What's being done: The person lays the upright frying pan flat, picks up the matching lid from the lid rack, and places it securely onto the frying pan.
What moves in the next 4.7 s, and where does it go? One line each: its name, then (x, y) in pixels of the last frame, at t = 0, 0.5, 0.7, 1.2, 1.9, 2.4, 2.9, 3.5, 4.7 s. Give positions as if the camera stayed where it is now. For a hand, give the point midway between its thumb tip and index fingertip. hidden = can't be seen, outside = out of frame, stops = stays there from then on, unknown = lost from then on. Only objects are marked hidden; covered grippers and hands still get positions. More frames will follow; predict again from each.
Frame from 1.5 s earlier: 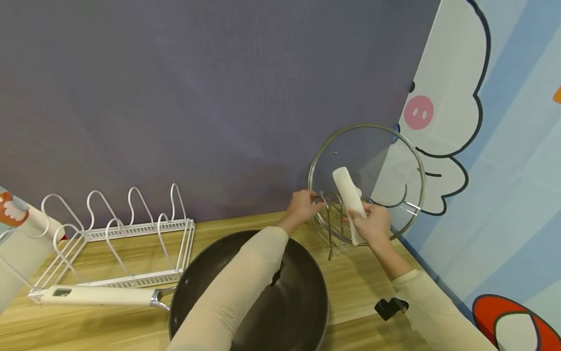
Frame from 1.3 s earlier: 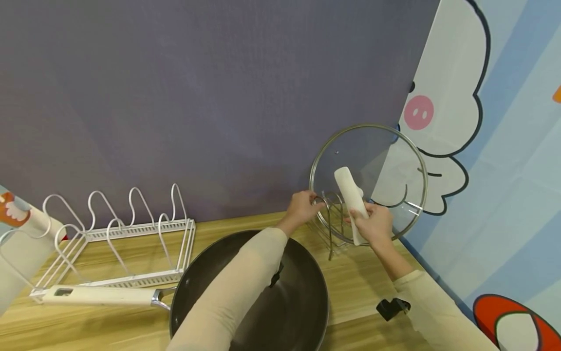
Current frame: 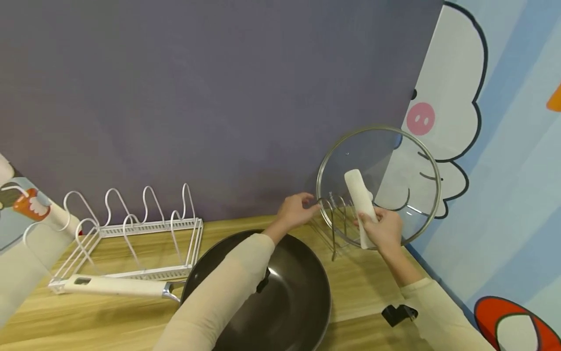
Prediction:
glass pan lid with white handle: (379, 188) (381, 190) (382, 189) (384, 186) (391, 178) (392, 176) (392, 175) (392, 175) (400, 176)
left hand: (320, 201) (315, 203) (312, 203) (311, 205) (307, 204) (295, 207) (274, 221) (265, 228) (252, 241)
right hand: (366, 212) (369, 213) (369, 213) (372, 210) (378, 204) (376, 204) (376, 203) (376, 203) (385, 205)

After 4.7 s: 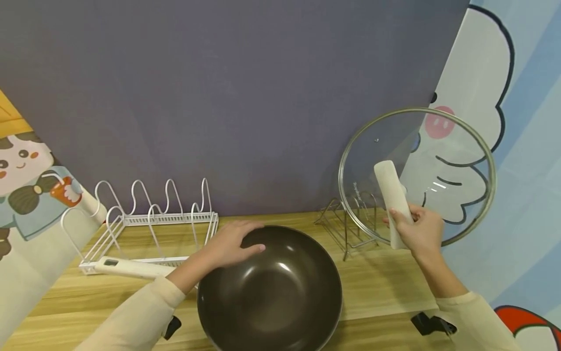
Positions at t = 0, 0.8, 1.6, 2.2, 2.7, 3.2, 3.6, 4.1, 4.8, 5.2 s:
glass pan lid with white handle: (416, 178) (421, 181) (416, 186) (409, 190) (403, 192) (398, 192) (397, 195) (392, 197) (369, 205) (354, 204)
left hand: (266, 236) (249, 241) (234, 243) (217, 248) (204, 254) (195, 256) (184, 261) (176, 268) (170, 270) (168, 272)
right hand: (399, 207) (403, 212) (398, 218) (393, 225) (389, 230) (384, 232) (385, 235) (382, 242) (370, 242) (362, 240)

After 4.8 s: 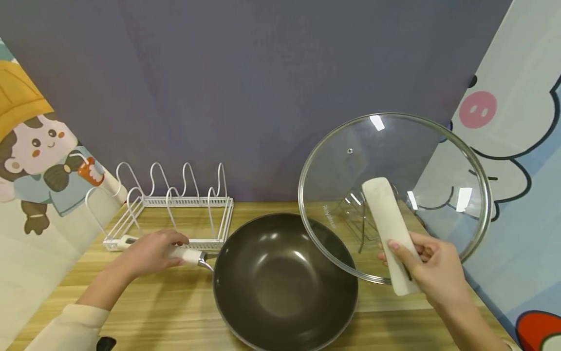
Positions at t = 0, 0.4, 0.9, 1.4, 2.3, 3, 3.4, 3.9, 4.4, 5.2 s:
glass pan lid with white handle: (394, 199) (379, 197) (366, 198) (363, 202) (370, 200) (372, 193) (372, 191) (371, 199) (371, 204) (365, 213)
right hand: (393, 239) (385, 236) (382, 231) (381, 228) (386, 218) (383, 208) (382, 207) (380, 211) (381, 217) (377, 225)

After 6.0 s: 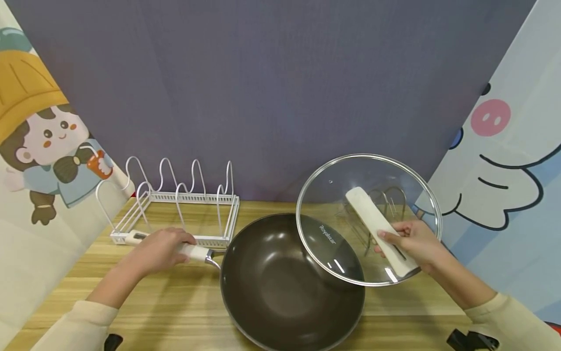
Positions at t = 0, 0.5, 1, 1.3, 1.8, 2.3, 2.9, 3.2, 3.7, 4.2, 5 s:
glass pan lid with white handle: (369, 219) (362, 223) (356, 226) (353, 228) (349, 229) (347, 232) (341, 235) (336, 239) (333, 243) (328, 244) (320, 250)
right hand: (381, 232) (375, 236) (369, 237) (368, 237) (365, 239) (365, 241) (359, 245) (355, 248) (350, 252) (345, 253) (338, 258)

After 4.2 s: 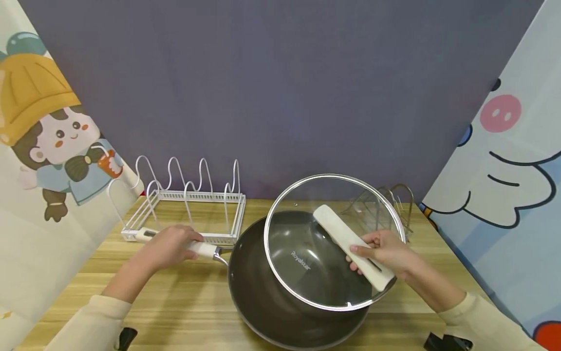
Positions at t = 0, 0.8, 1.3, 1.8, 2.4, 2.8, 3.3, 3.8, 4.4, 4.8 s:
glass pan lid with white handle: (335, 242) (326, 248) (318, 253) (317, 253) (320, 248) (318, 248) (313, 253) (310, 258) (306, 264) (302, 271)
right hand: (351, 251) (345, 255) (338, 260) (337, 262) (336, 259) (334, 257) (333, 260) (332, 263) (329, 268) (328, 273)

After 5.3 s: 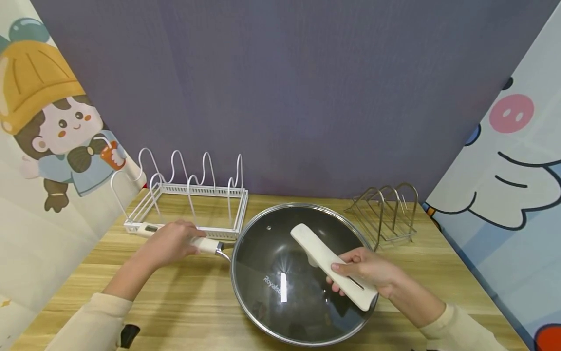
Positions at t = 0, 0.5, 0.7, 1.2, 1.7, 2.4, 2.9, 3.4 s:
right hand: (331, 275) (330, 275) (330, 276) (332, 272) (331, 269) (334, 262) (336, 256) (336, 253)

